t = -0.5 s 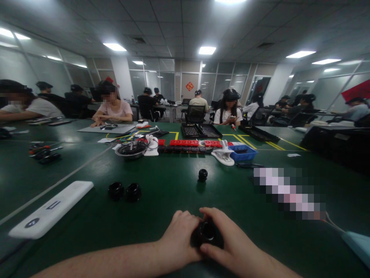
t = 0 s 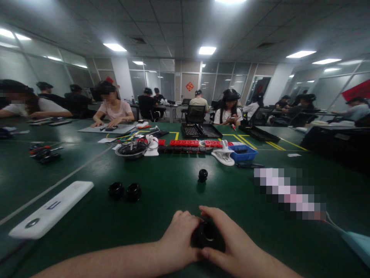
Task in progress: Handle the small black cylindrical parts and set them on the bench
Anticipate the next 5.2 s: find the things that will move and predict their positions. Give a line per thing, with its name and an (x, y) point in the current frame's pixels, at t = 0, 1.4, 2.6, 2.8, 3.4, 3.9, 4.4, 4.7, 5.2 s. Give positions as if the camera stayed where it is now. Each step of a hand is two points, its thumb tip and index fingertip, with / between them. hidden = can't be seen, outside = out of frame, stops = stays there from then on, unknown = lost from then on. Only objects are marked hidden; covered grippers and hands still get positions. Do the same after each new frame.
right hand: (209, 253)/(200, 211) (216, 251)/(196, 220) (216, 244)/(200, 216) (211, 247)/(200, 211) (214, 243)/(201, 213) (216, 244)/(202, 211) (212, 245)/(200, 213) (217, 247)/(200, 215) (212, 244)/(201, 211)

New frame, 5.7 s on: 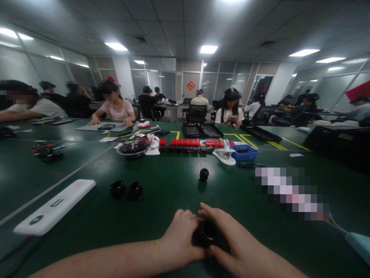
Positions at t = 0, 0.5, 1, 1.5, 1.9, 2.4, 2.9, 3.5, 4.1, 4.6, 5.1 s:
left hand: (212, 255)/(207, 230) (211, 250)/(208, 228) (211, 251)/(207, 229) (213, 251)/(207, 229) (210, 250)/(210, 226) (211, 250)/(209, 229) (210, 248)/(208, 228) (206, 248)/(208, 228) (210, 249)/(208, 229) stops
right hand: (218, 249)/(202, 207) (215, 238)/(204, 206) (211, 243)/(202, 208) (211, 244)/(204, 204) (217, 245)/(200, 212) (214, 242)/(201, 211) (211, 238)/(203, 210) (213, 242)/(201, 212) (217, 243)/(201, 211) (214, 238)/(204, 208) (212, 240)/(205, 208)

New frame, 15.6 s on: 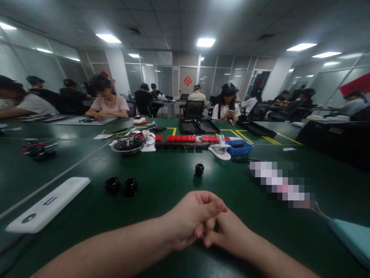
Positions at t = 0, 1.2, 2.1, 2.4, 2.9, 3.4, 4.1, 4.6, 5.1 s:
black cylindrical threaded body: hidden (196, 216) (195, 213) (197, 215) (198, 214) (199, 214) (170, 220) (134, 218) (98, 215)
black cylindrical ring cap: hidden (205, 214) (204, 211) (205, 212) (205, 211) (206, 211) (214, 193) (214, 198) (212, 200)
left hand: (224, 199)/(222, 211) (204, 236)/(206, 210) (200, 226)/(204, 213) (203, 232)/(206, 214) (202, 230)/(204, 214) (202, 229)/(205, 212) (171, 231)/(171, 215) unknown
right hand: (200, 231)/(195, 215) (201, 230)/(196, 204) (208, 221)/(197, 204) (202, 222)/(199, 206) (204, 222)/(200, 206) (201, 223)/(200, 205) (213, 202)/(215, 183) (215, 203)/(212, 188) (212, 206)/(208, 191)

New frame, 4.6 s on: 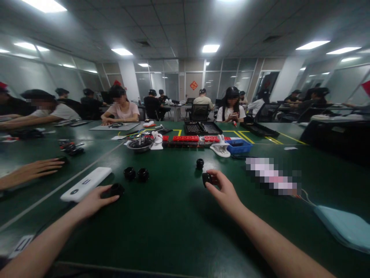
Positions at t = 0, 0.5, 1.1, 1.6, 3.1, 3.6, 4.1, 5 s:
black cylindrical threaded body: (147, 194) (121, 191) stops
black cylindrical ring cap: (208, 180) (206, 181) (208, 192) (210, 193) (110, 183) (116, 186) (117, 188) (120, 184)
right hand: (208, 183)/(207, 173) (206, 185)/(204, 175) (207, 189)/(204, 191) (207, 190)/(205, 191) (203, 189)/(198, 184) (202, 190)/(197, 188) (201, 190)/(197, 189) (199, 193)/(197, 191)

